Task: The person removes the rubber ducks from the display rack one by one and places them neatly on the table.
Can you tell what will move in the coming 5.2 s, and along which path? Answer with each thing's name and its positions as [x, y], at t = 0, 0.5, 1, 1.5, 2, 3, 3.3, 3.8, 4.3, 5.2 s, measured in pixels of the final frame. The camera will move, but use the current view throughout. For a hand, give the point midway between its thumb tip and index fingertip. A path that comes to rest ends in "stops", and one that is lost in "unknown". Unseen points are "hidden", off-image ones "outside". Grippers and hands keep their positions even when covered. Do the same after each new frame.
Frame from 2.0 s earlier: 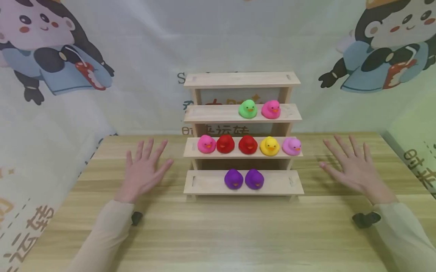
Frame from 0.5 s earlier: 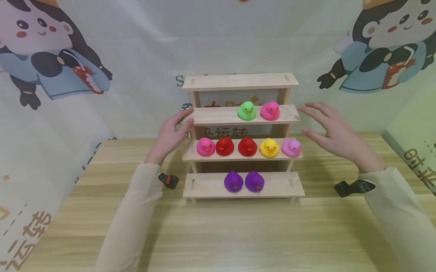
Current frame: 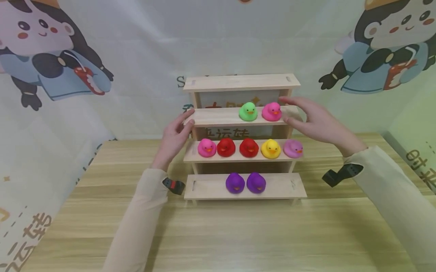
hot pink rubber duck: [272, 113] [272, 113] [271, 112] [277, 112] [286, 111] [315, 115] [315, 124] [315, 136] [316, 141] [313, 154]
right hand: [272, 112] [267, 112] [266, 111] [273, 108] [281, 107] [308, 112] [307, 121] [309, 132] [309, 138] [306, 150]

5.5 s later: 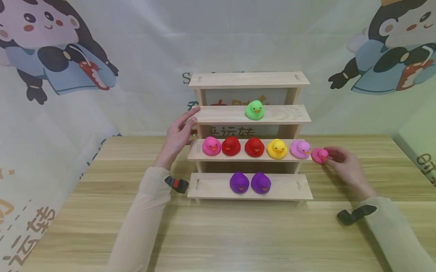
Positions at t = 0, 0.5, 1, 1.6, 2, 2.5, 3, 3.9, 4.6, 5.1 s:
green rubber duck: [255, 110] [255, 110] [255, 110] [255, 110] [255, 110] [255, 110] [255, 110] [255, 110] [255, 112] [265, 111]
right hand: [312, 152] [313, 146] [313, 132] [311, 114] [302, 108] [285, 106] [272, 107] [248, 111] [247, 113] [257, 111]

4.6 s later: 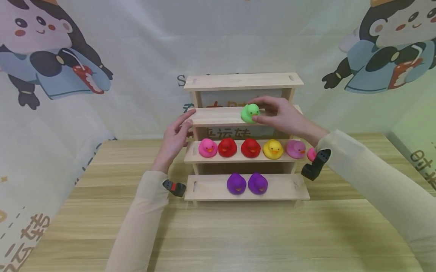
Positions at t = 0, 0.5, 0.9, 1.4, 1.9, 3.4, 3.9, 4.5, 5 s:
green rubber duck: [251, 113] [260, 112] [276, 107] [296, 106] [316, 105] [333, 144] [334, 155] stops
right hand: [243, 114] [252, 111] [266, 107] [285, 105] [304, 106] [320, 141] [320, 150] [322, 151] [331, 140]

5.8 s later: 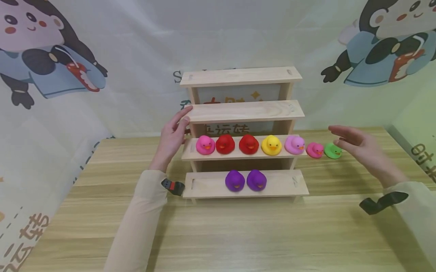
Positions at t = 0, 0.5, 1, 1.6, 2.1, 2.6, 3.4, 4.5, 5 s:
lilac rubber duck: [294, 145] [294, 145] [294, 145] [293, 145] [294, 145] [301, 144] [318, 145] [353, 144] [359, 145]
left hand: [188, 113] [188, 113] [187, 113] [188, 113] [187, 112] [188, 112] [187, 112] [185, 113] [181, 122]
right hand: [318, 134] [304, 136] [293, 142] [288, 142] [287, 141] [294, 141] [309, 141] [340, 141] [345, 141]

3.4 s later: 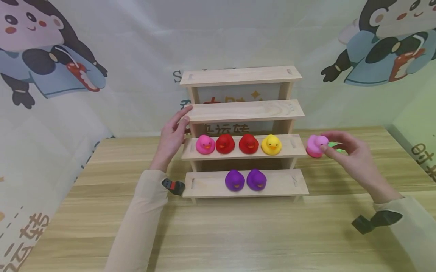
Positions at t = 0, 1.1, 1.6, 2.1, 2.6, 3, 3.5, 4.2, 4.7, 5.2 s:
lilac rubber duck: [317, 144] [352, 144] [359, 144] [355, 149] [352, 150] stops
left hand: [187, 112] [185, 112] [181, 122] [185, 133] [187, 138] [186, 141] stops
right hand: [308, 141] [339, 141] [345, 140] [342, 145] [340, 147] [341, 142] [332, 135] [311, 133] [281, 140] [263, 140]

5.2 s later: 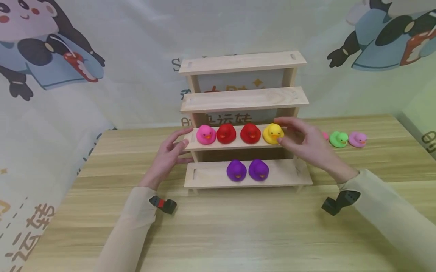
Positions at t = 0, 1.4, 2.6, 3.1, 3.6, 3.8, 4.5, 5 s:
yellow rubber duck: [273, 134] [298, 135] [334, 145] [332, 152] [330, 155] [328, 158] stops
right hand: [266, 131] [288, 132] [321, 142] [320, 147] [318, 150] [316, 152] [316, 151] [315, 142]

